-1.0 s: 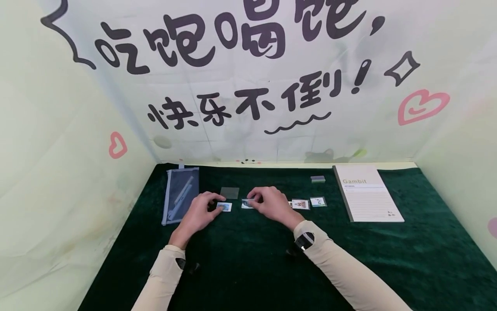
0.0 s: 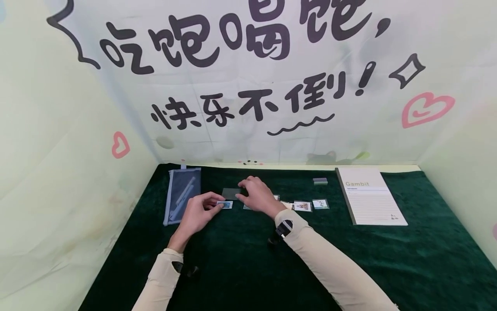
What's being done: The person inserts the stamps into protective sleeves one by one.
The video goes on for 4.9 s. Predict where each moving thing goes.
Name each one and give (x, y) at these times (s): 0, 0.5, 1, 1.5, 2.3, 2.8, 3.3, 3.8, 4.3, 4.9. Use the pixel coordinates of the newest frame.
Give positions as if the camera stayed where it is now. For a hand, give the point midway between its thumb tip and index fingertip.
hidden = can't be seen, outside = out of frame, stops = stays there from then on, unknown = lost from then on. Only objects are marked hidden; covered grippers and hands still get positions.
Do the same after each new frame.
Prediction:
blue postage stamp: (225, 205) (227, 204) (248, 200) (283, 209) (281, 208) (282, 209) (282, 209) (283, 209) (284, 210) (286, 213)
clear plastic sleeve: (231, 194) (234, 192) (262, 193) (294, 209) (297, 213) stops
left hand: (223, 203) (225, 201) (246, 198) (281, 209) (280, 207) (280, 208) (281, 208) (281, 209) (283, 210) (285, 212)
right hand: (237, 192) (238, 195) (268, 195) (300, 214) (303, 213) (303, 213) (304, 210) (302, 212) stops

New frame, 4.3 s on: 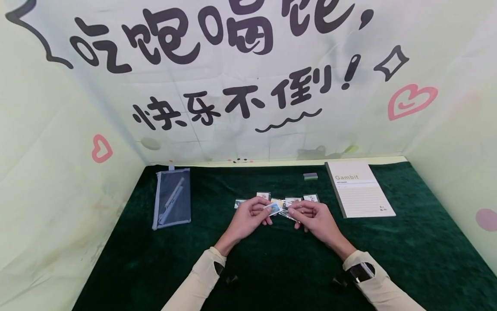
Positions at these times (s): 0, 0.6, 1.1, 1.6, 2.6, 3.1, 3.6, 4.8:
blue postage stamp: (274, 208) (276, 211) (277, 213) (280, 217) (282, 215) stops
left hand: (273, 208) (275, 210) (276, 213) (279, 217) (278, 218) stops

